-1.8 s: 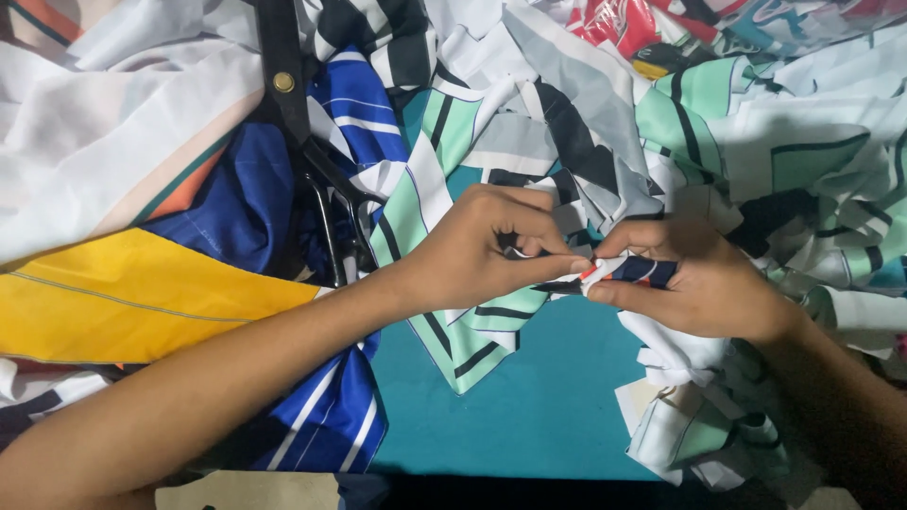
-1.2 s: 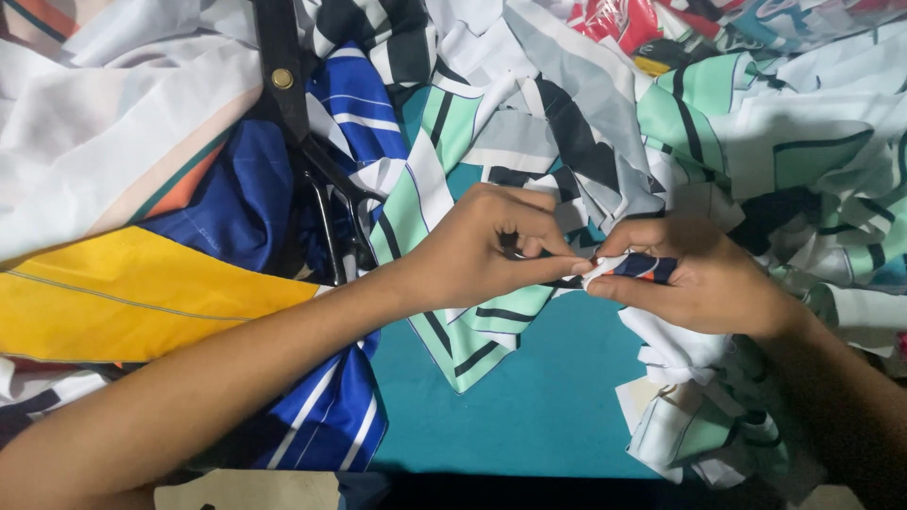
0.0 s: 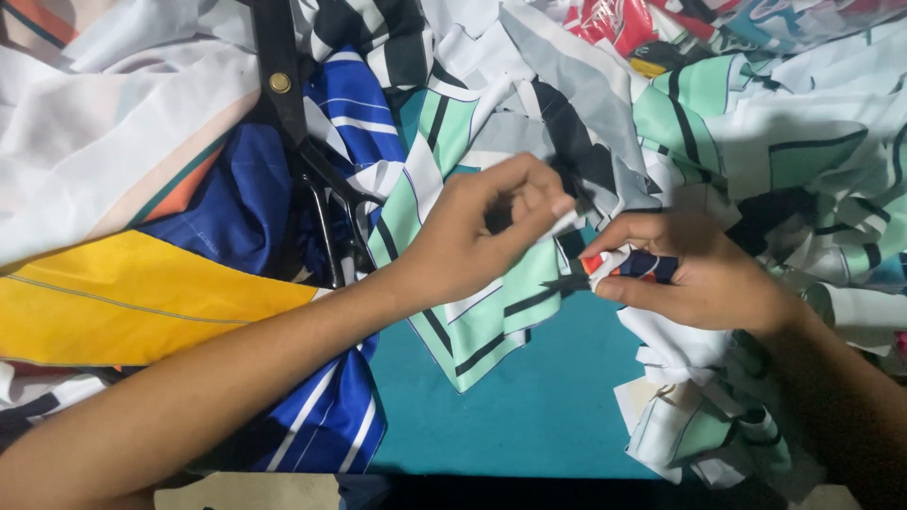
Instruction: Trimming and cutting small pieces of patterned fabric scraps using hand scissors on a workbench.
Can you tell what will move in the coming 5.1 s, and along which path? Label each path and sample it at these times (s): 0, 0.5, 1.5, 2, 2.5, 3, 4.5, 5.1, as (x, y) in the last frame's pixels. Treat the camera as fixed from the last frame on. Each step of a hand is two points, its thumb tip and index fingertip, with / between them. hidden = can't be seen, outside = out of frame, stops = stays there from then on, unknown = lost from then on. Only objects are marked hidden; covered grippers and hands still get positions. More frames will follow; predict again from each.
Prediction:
small thread snips with orange and navy fabric-wrapped handle: (612, 265) (667, 209) (678, 219) (687, 215) (688, 210) (677, 204) (737, 194) (703, 203)
left hand: (568, 206)/(560, 213) (558, 194)/(579, 195) (579, 253)/(585, 230) (586, 265)/(604, 239) (590, 267)/(618, 214) (561, 234)/(609, 220) (578, 245)/(582, 232) (585, 243)/(561, 186)
right hand: (597, 291)/(590, 260) (644, 244)/(649, 229) (607, 250)/(643, 232) (609, 241)/(658, 231) (611, 236)/(651, 225) (610, 229)/(644, 224) (700, 221)/(700, 231) (622, 225)/(667, 226)

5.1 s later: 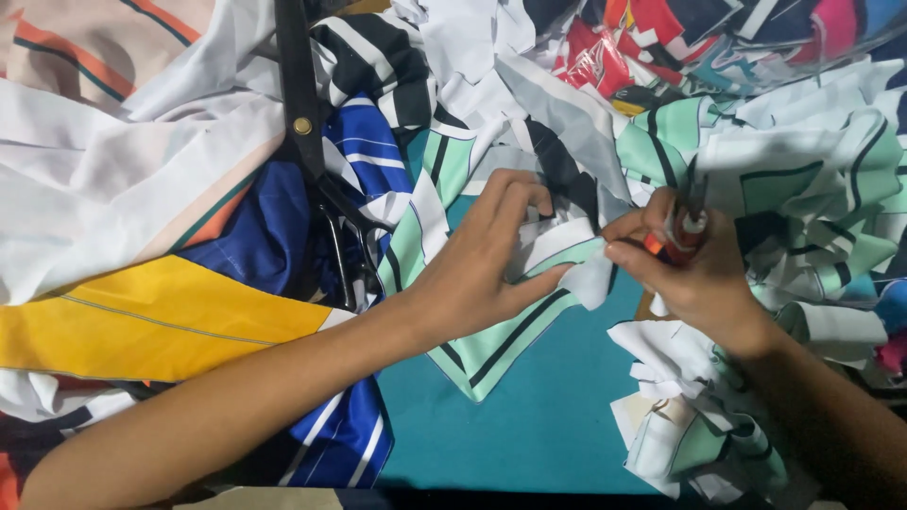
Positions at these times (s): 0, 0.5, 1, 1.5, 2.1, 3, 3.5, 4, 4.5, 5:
small thread snips with orange and navy fabric-wrapped handle: (683, 228) (659, 242) (676, 229) (649, 240) (652, 259) (645, 271) (649, 267) (648, 261) (656, 264) (639, 242)
mint green fabric strip with black stripes and white edging: (468, 305) (477, 286) (483, 244) (488, 228) (494, 236) (482, 243) (479, 253) (477, 248) (481, 259) (469, 249)
left hand: (574, 265)/(551, 215) (518, 237)/(561, 177) (572, 272)/(537, 246) (553, 261)/(537, 198) (562, 258)/(562, 208) (561, 274)/(559, 219) (582, 294)/(585, 225) (570, 278)/(576, 256) (573, 284)/(580, 255) (562, 262)/(560, 223)
right hand: (611, 249)/(652, 249) (596, 267)/(619, 264) (631, 225)/(632, 231) (617, 254)/(630, 276) (600, 279)/(614, 276) (587, 275)/(578, 276) (593, 272)/(585, 268) (593, 267)/(588, 260) (597, 264)/(595, 254) (596, 240)/(591, 232)

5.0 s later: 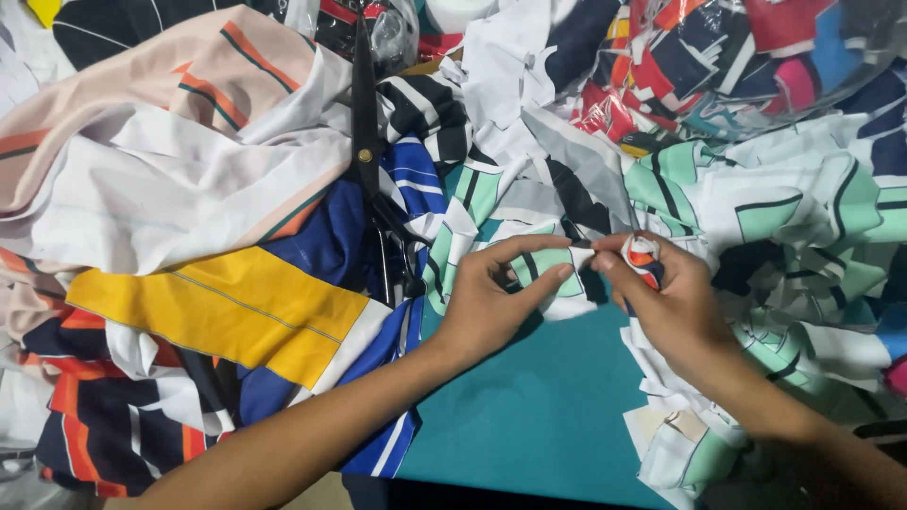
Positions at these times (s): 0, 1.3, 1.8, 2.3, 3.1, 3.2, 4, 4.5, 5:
small thread snips with orange and navy fabric-wrapped handle: (642, 259) (606, 298) (597, 299) (597, 306) (666, 277) (659, 276) stops
mint green fabric strip with black stripes and white edging: (493, 259) (490, 245) (494, 237) (499, 238) (492, 237) (492, 241) (495, 241) (497, 238) (502, 241)
left hand: (572, 267)/(570, 234) (552, 257)/(555, 227) (552, 254)/(545, 208) (554, 257)/(549, 212) (535, 239)/(546, 228) (536, 238)/(545, 226) (536, 243)/(545, 237) (543, 246)/(549, 224) (566, 260)/(565, 222)
right hand: (604, 257)/(601, 252) (609, 281)/(574, 291) (603, 292)/(592, 323) (602, 287)/(587, 335) (648, 274)/(636, 292) (630, 275)/(631, 276) (623, 271)/(625, 298) (632, 275)/(589, 239) (635, 258)/(593, 288)

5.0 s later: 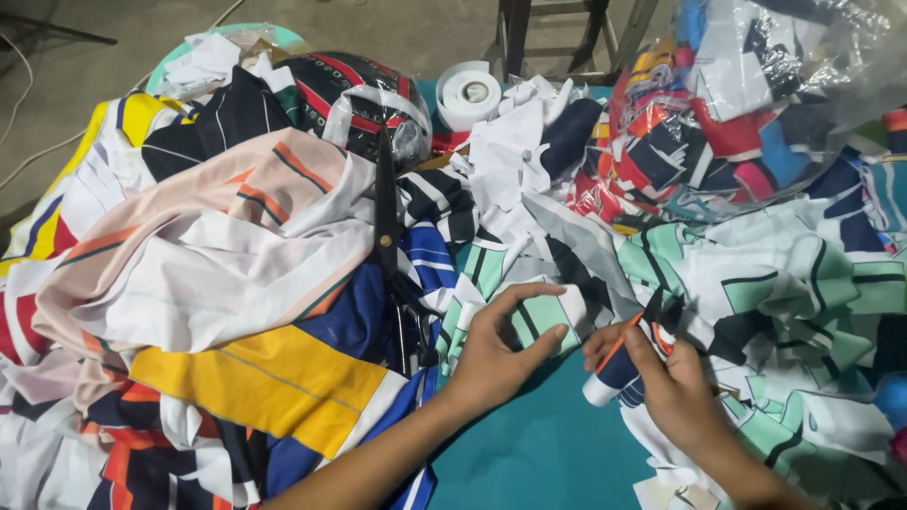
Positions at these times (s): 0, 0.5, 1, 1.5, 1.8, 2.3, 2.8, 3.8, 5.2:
small thread snips with orange and navy fabric-wrapped handle: (649, 337) (659, 322) (663, 327) (660, 329) (665, 324) (662, 338) (612, 358) (612, 364) (613, 367)
mint green fabric strip with black stripes and white edging: (506, 310) (515, 297) (519, 301) (522, 311) (519, 308) (514, 290) (521, 296) (523, 310) (522, 310)
left hand: (563, 328)/(560, 293) (592, 305)/(593, 267) (594, 331)/(588, 263) (595, 339)/(581, 257) (589, 331)/(573, 255) (563, 294)/(551, 252) (574, 312)/(556, 256) (591, 335)/(573, 279) (593, 338)/(578, 277)
right hand: (628, 324)/(593, 351) (598, 336)/(604, 328) (606, 332)/(612, 328) (599, 334)/(621, 319) (608, 335)/(628, 333) (681, 320)/(629, 339) (633, 343)/(596, 402) (627, 347)/(613, 406) (622, 344)/(616, 412)

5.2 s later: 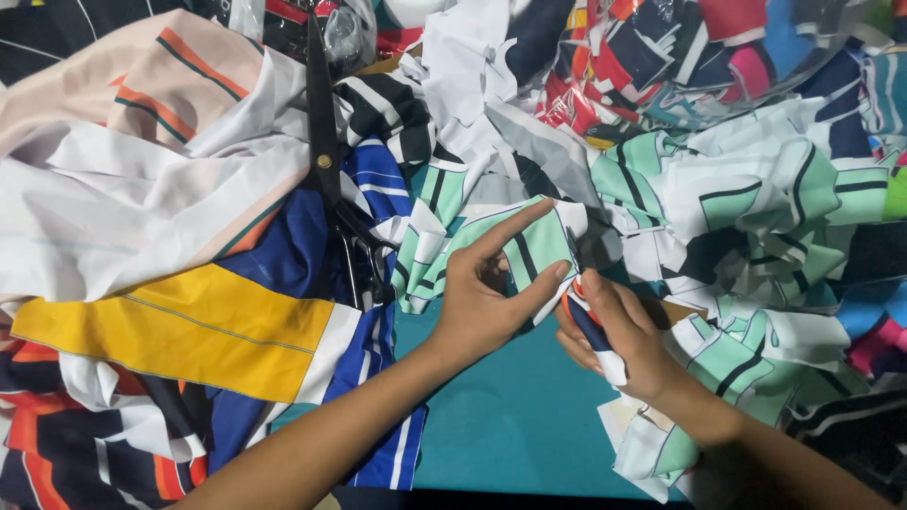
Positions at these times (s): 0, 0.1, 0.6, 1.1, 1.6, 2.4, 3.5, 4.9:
small thread snips with orange and navy fabric-wrapped handle: (581, 299) (582, 299) (585, 299) (581, 302) (583, 303) (582, 303) (583, 306) (607, 258)
left hand: (560, 269)/(544, 201) (561, 270)/(545, 201) (563, 273)/(551, 199) (560, 276)/(551, 199) (563, 277)/(553, 205) (561, 277)/(548, 203) (568, 278)/(558, 211) (554, 255)/(549, 237)
right hand: (591, 274)/(582, 346) (591, 277)/(583, 346) (596, 275)/(585, 343) (591, 280)/(581, 345) (594, 280)/(584, 348) (593, 279)/(585, 356) (587, 280)/(583, 353) (572, 268)/(563, 256)

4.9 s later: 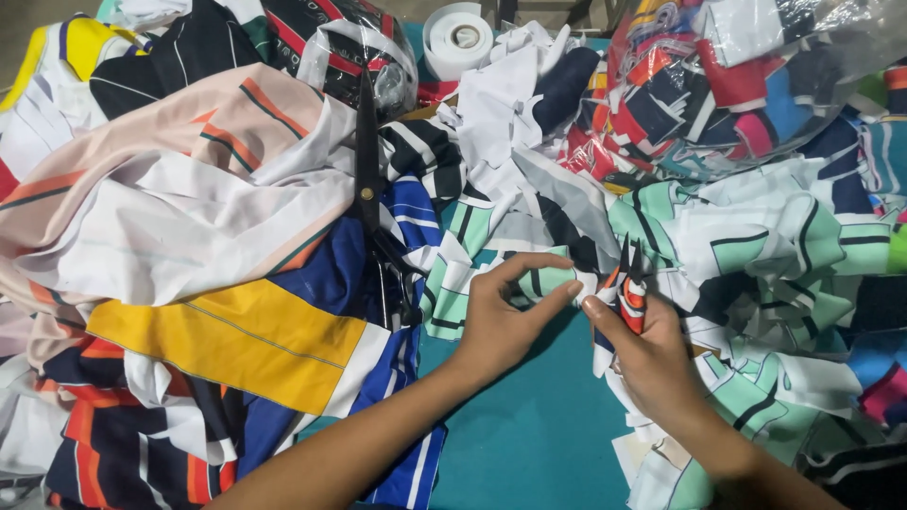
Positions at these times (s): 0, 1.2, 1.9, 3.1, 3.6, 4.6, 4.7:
small thread snips with orange and navy fabric-wrapped handle: (624, 292) (649, 273) (589, 323) (592, 324) (590, 321) (654, 290) (655, 288)
left hand: (576, 285)/(571, 268) (580, 290)/(581, 251) (562, 273)/(556, 229) (573, 293)/(567, 238) (573, 289)/(572, 241) (594, 317)/(612, 278) (593, 320)/(613, 271)
right hand: (591, 299)/(582, 289) (604, 285)/(610, 272) (602, 301)/(572, 351) (604, 304)/(587, 363) (596, 298)/(581, 350) (601, 302)/(625, 311) (600, 299)/(631, 309)

